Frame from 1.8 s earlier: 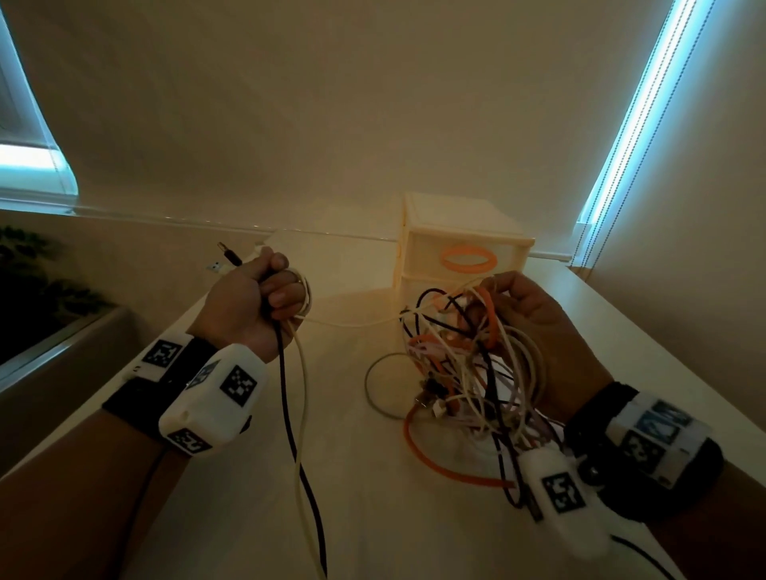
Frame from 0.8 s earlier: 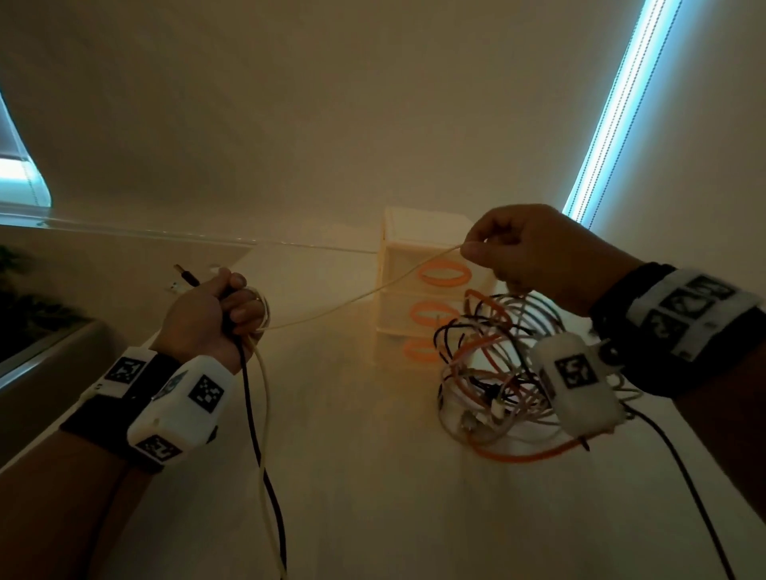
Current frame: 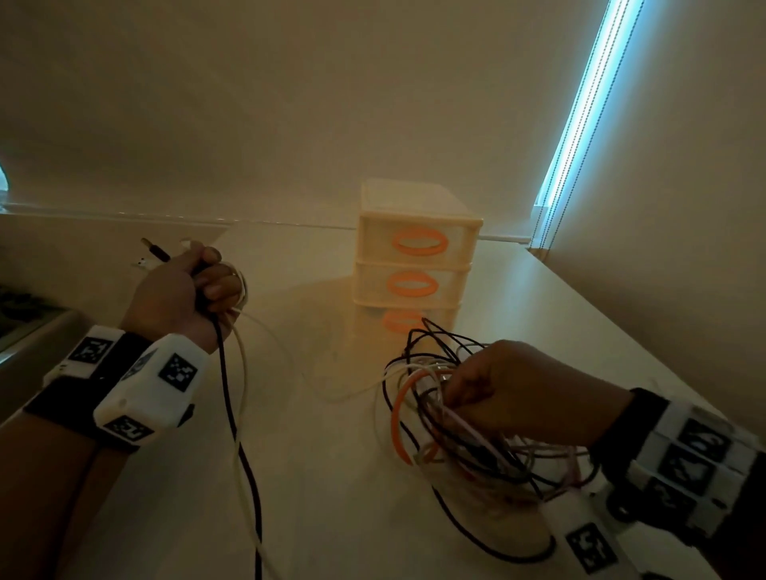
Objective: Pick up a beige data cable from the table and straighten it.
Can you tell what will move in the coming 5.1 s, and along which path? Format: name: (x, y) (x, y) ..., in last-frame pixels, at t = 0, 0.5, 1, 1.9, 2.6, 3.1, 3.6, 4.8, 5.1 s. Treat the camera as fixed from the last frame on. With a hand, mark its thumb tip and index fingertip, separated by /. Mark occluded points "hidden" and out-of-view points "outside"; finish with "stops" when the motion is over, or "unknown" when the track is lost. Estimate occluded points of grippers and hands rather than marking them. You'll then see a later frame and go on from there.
beige data cable: (314, 392) (353, 357) (339, 339) (348, 441) (358, 428) (323, 454) (323, 430) (275, 281) (314, 308)
bunch of black and beige cables: (236, 431) (239, 439) (241, 436) (242, 445) (242, 445) (244, 449) (246, 441) (255, 397) (265, 405)
tangle of multicolored cables: (473, 437) (465, 392) (481, 321) (423, 423) (445, 414) (413, 440) (415, 425) (369, 409) (369, 409)
left hand: (204, 244)/(210, 261) (209, 253)/(220, 270) (211, 255)/(224, 273) (214, 254)/(225, 271) (215, 253)/(228, 271) (218, 255)/(228, 272) (216, 251)/(226, 266) (223, 211)/(229, 240) (249, 234)/(248, 257)
right hand: (450, 413)/(440, 411) (456, 305)/(460, 310) (492, 228)/(487, 223) (396, 399)/(392, 391) (421, 364)/(439, 372) (387, 414)/(388, 404) (399, 371)/(408, 366) (306, 297)/(305, 310) (354, 309)/(350, 325)

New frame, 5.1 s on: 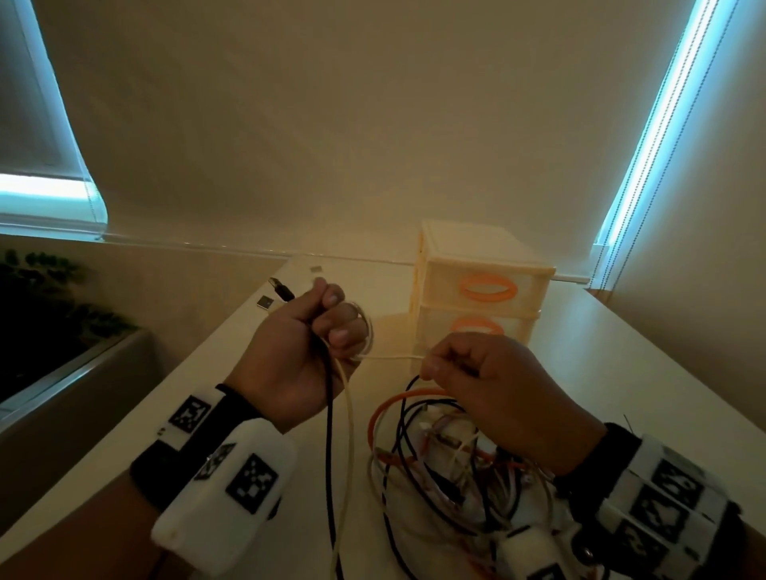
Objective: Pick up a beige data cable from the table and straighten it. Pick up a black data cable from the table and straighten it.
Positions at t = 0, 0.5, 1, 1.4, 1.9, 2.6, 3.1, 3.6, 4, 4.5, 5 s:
beige data cable: (389, 356) (383, 370) (384, 366) (391, 395) (400, 366) (419, 370) hidden hidden hidden hidden hidden
bunch of black and beige cables: (339, 454) (327, 451) (352, 467) (354, 481) (339, 486) (343, 468) hidden hidden hidden hidden hidden
tangle of multicolored cables: (449, 472) (471, 477) (452, 481) (463, 487) (467, 451) (470, 479) stops
left hand: (329, 280)/(330, 304) (333, 274)/(333, 297) (347, 287)/(357, 318) (345, 286)/(345, 308) (327, 289)/(329, 310) (340, 291)/(347, 311) unknown
right hand: (427, 359)/(423, 376) (448, 389)/(455, 417) (411, 396)/(394, 384) (430, 445)/(424, 431) (463, 374)/(459, 382) (492, 363)/(493, 369) unknown

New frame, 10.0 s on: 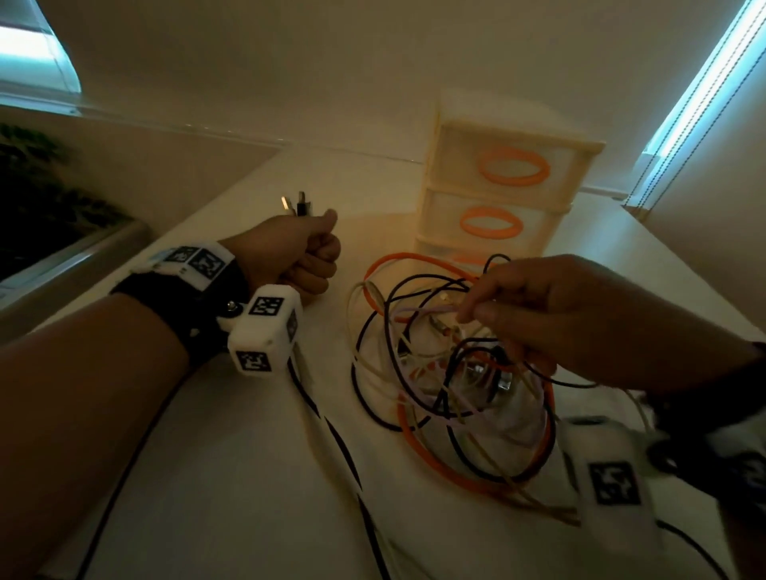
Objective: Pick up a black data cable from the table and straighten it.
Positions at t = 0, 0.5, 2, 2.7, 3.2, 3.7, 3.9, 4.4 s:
black data cable: (451, 431) (451, 431) (513, 294) (446, 299) (366, 175) (424, 233) (393, 271) (411, 248)
bunch of black and beige cables: (329, 431) (319, 434) (319, 374) (373, 376) (312, 313) (358, 351) (351, 348) (345, 335)
tangle of multicolored cables: (455, 377) (455, 377) (455, 377) (455, 377) (447, 300) (463, 356) (526, 321) (482, 352)
left hand: (336, 207)/(320, 250) (332, 205)/(317, 251) (336, 172)/(356, 236) (436, 227)/(438, 264) (239, 63)/(253, 80) (367, 174)/(380, 204) (347, 178)/(364, 204) (330, 152)/(327, 153)
right hand: (470, 311)/(456, 325) (484, 335)/(481, 352) (539, 263)/(550, 260) (467, 230)/(448, 226) (458, 242)/(458, 268) (453, 236)/(426, 296) (417, 290)/(408, 337) (470, 271)/(459, 302)

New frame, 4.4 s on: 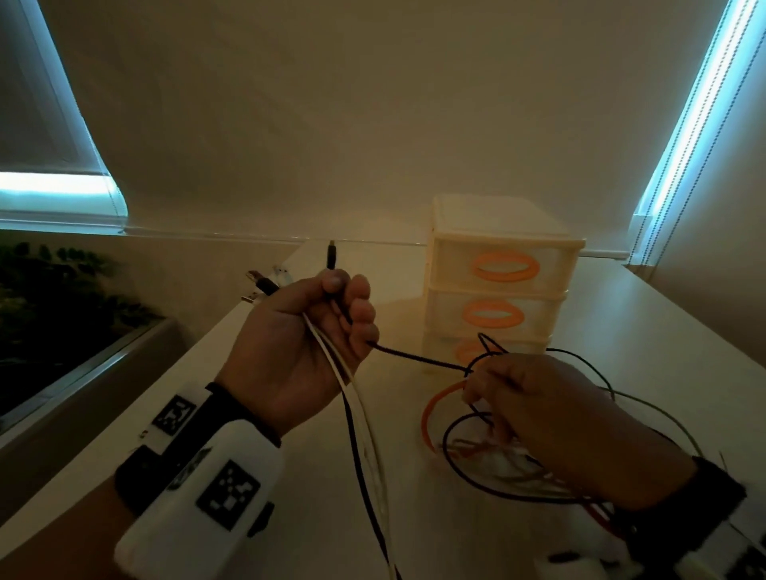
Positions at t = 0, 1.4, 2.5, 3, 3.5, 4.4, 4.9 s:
black data cable: (419, 358) (424, 372) (412, 374) (493, 377) (444, 409) (436, 397) (420, 381)
bunch of black and beige cables: (363, 454) (375, 454) (372, 456) (380, 462) (406, 459) (408, 453) (361, 454)
tangle of multicolored cables: (503, 454) (513, 412) (513, 464) (562, 418) (514, 367) (530, 401) (534, 416)
left hand: (339, 281)/(336, 287) (328, 267)/(319, 283) (328, 262)/(327, 277) (422, 345)/(414, 376) (398, 324)/(408, 352) (388, 298)/(394, 322) (324, 279)/(321, 294)
right hand: (478, 372)/(471, 405) (483, 451)/(471, 389) (442, 422)/(447, 449) (540, 344)/(544, 371) (460, 439)/(448, 428) (457, 429)/(452, 408) (525, 477)/(526, 420)

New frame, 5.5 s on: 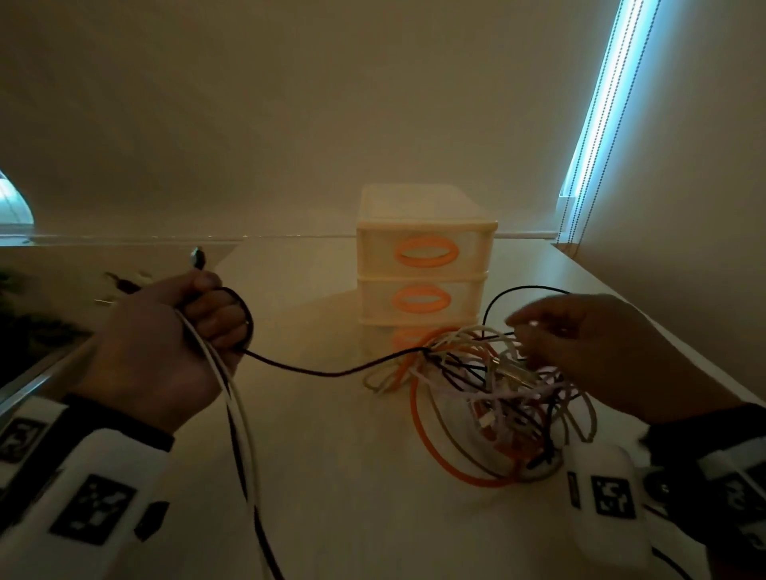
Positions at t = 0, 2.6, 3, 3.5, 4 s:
black data cable: (341, 373) (347, 380) (338, 400) (391, 386) (358, 369)
bunch of black and beige cables: (243, 448) (262, 454) (330, 462) (323, 492) (342, 477)
tangle of multicolored cables: (491, 395) (491, 395) (491, 395) (571, 388) (551, 378)
left hand: (213, 280)/(193, 292) (231, 280)/(213, 298) (286, 288)/(285, 312) (366, 355)/(358, 387) (283, 292)/(277, 311)
right hand: (513, 328)/(503, 332) (516, 357)/(504, 342) (346, 414)/(334, 398) (425, 325)/(427, 347) (401, 378)/(408, 394)

